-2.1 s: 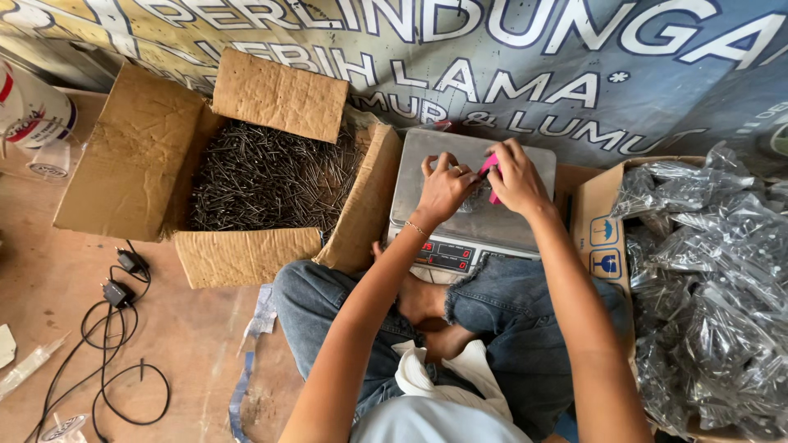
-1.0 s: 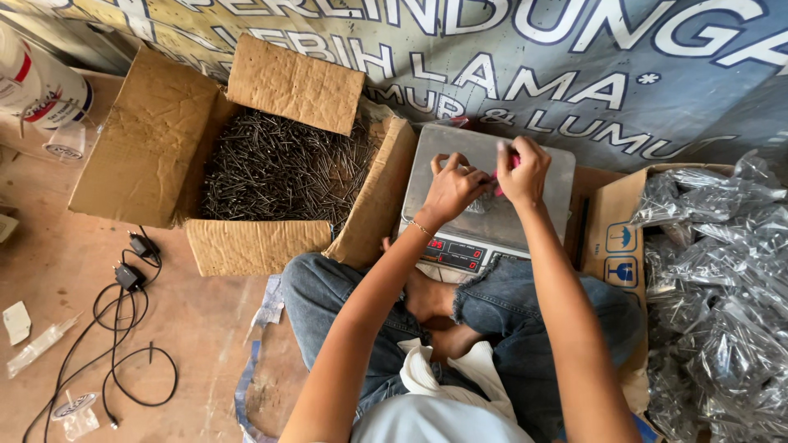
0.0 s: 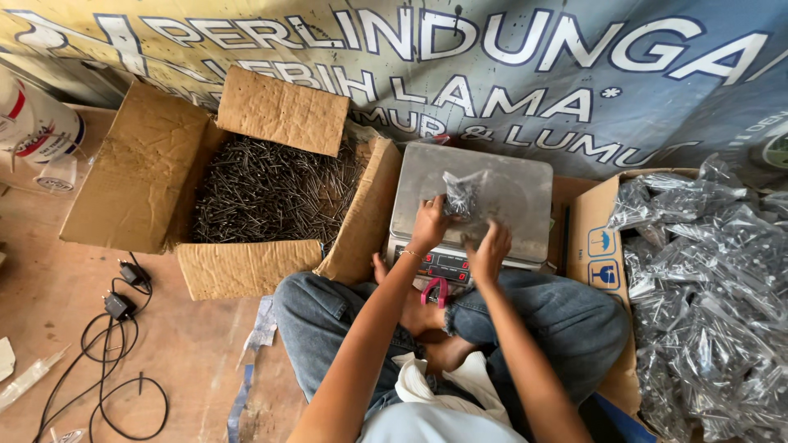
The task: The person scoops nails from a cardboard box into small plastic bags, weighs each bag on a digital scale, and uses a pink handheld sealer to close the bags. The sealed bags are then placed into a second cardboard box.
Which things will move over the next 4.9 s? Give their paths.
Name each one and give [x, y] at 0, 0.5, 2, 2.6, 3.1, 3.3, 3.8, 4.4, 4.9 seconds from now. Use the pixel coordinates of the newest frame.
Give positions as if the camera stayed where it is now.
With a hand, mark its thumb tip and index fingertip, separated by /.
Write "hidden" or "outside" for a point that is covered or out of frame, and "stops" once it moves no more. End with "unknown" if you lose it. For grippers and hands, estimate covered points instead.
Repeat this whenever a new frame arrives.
clear plastic bag full of nails: [462, 196] [459, 200] outside outside hidden hidden hidden hidden hidden
left hand: [470, 220]/[457, 193] [446, 203]/[442, 205] outside outside [458, 259]/[460, 234] [442, 299]/[439, 283] [416, 281]/[411, 264] [419, 282]/[413, 268] [456, 299]/[443, 265]
right hand: [463, 240]/[490, 217] [471, 221]/[481, 221] outside outside [483, 284]/[478, 271] [443, 295]/[442, 295] [450, 282]/[446, 286] [442, 295]/[442, 291] [458, 252]/[456, 249]

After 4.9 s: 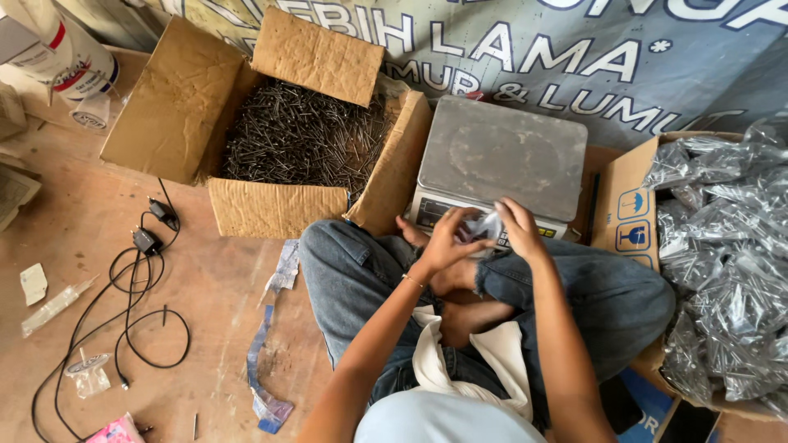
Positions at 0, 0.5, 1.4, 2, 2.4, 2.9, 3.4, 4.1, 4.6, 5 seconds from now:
small clear plastic bag: [483, 228] [464, 234] [475, 211] [474, 211] [476, 213] [472, 205] [483, 197] [467, 183] [380, 145] [310, 129]
left hand: [492, 250]/[480, 216] [464, 214]/[465, 212] [470, 215]/[463, 188] [471, 206]/[460, 191] [476, 206]/[466, 197] [458, 180]/[459, 176] [477, 173]/[477, 174] [480, 187]/[470, 147] [376, 124]/[391, 125] [293, 107]/[296, 97]
right hand: [494, 206]/[491, 205] [480, 221]/[490, 217] [493, 202]/[494, 197] [492, 204]/[499, 203] [480, 205]/[511, 195] [497, 187]/[501, 184] [512, 202]/[510, 193] [466, 183]/[484, 178] [409, 141]/[389, 130] [324, 112]/[314, 118]

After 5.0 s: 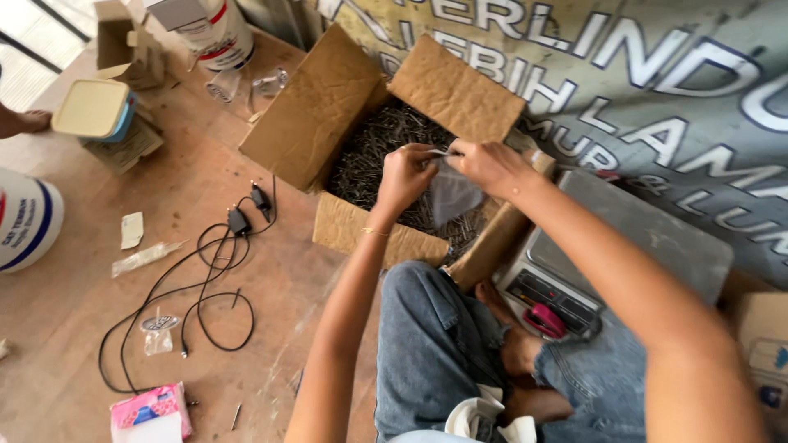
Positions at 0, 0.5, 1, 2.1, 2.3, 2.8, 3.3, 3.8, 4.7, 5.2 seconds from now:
small clear plastic bag: [451, 188] [417, 170] [379, 163] [381, 172] [383, 169] [386, 171] [412, 181] [437, 166] [414, 176] [422, 176]
left hand: [443, 165]/[449, 155] [398, 166]/[410, 143] [375, 165]/[370, 142] [378, 181]/[377, 153] [377, 179]/[372, 151] [379, 174]/[372, 154] [403, 186]/[399, 169] [427, 179]/[425, 155] [412, 185]/[406, 156] [418, 180]/[421, 159]
right hand: [470, 175]/[456, 176] [411, 154]/[403, 135] [379, 229]/[375, 186] [371, 215]/[386, 189] [373, 221]/[376, 193] [391, 214]/[394, 202] [448, 163]/[445, 147] [430, 158]/[425, 145] [443, 228]/[440, 206] [425, 237]/[412, 214]

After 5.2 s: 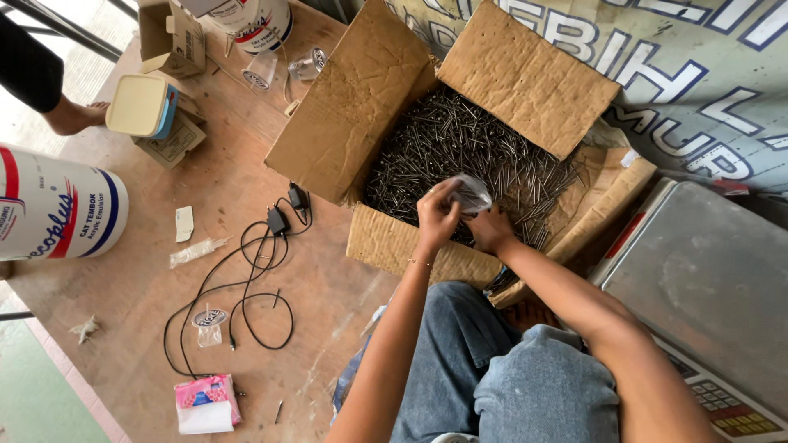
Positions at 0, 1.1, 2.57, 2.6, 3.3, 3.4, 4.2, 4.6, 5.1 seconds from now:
left hand: [464, 198]/[470, 173] [480, 210]/[484, 177] [466, 202]/[471, 169] [465, 202]/[471, 168] [466, 202]/[468, 178] [465, 203]/[468, 179] [460, 208]/[470, 184] [461, 212]/[469, 185] [459, 216]/[466, 190]
right hand: [473, 251]/[459, 222] [475, 190]/[472, 183] [478, 210]/[479, 196] [479, 207]/[478, 198] [475, 176]/[470, 134] [471, 187]/[457, 134] [474, 153]/[459, 150] [484, 158]/[469, 157] [485, 162]/[475, 159]

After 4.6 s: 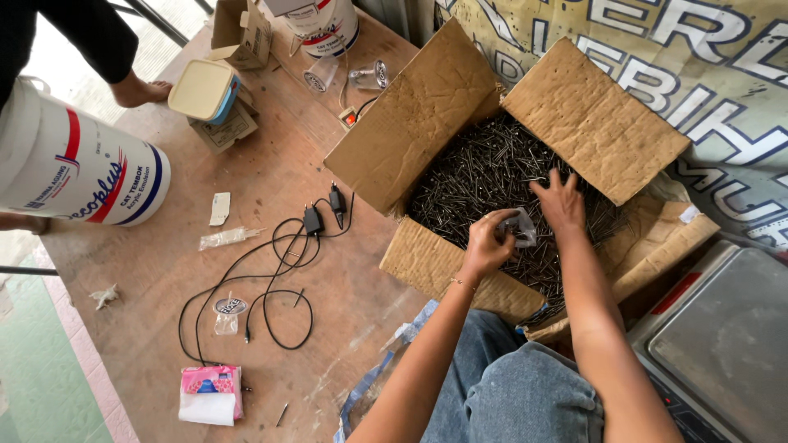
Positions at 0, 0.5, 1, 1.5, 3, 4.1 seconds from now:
handful of nails: hidden hidden [553, 218] [533, 219] hidden hidden
right hand: [540, 186]/[525, 182] [539, 189]/[529, 185] [546, 228]/[550, 215] [534, 240]/[536, 226] [545, 227]/[542, 221] [508, 198]/[512, 181]

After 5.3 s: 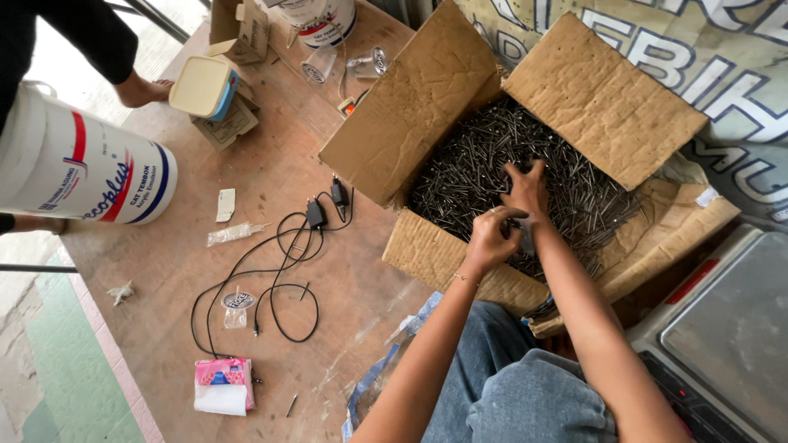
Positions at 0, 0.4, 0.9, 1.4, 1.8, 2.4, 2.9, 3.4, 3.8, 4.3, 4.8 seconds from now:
small clear plastic bag: [518, 231] [527, 231] [528, 222] [525, 219] [526, 221] [524, 223] [526, 224] [527, 226] [525, 227] [528, 223] [530, 218]
handful of nails: hidden [528, 187] [565, 193] [540, 206] [544, 196] hidden hidden hidden hidden hidden hidden
handful of nails: hidden hidden hidden hidden hidden hidden [571, 230] [528, 214] [527, 215] hidden hidden
left hand: [522, 230]/[541, 215] [523, 230]/[540, 214] [525, 234]/[537, 201] [518, 229]/[529, 198] [521, 230]/[530, 195] [521, 227]/[533, 195] [522, 229]/[534, 195] [532, 230]/[537, 195] [524, 228]/[531, 196] [527, 230]/[537, 206] [521, 224]/[511, 185]
right hand: [495, 199]/[499, 167] [508, 194]/[515, 184] [566, 212]/[576, 191] [541, 226]/[536, 217] [532, 207]/[531, 192] [555, 257]/[538, 215] [561, 257]/[563, 230] [532, 230]/[523, 212] [534, 230]/[521, 213] [542, 200]/[536, 181] [541, 212]/[535, 161]

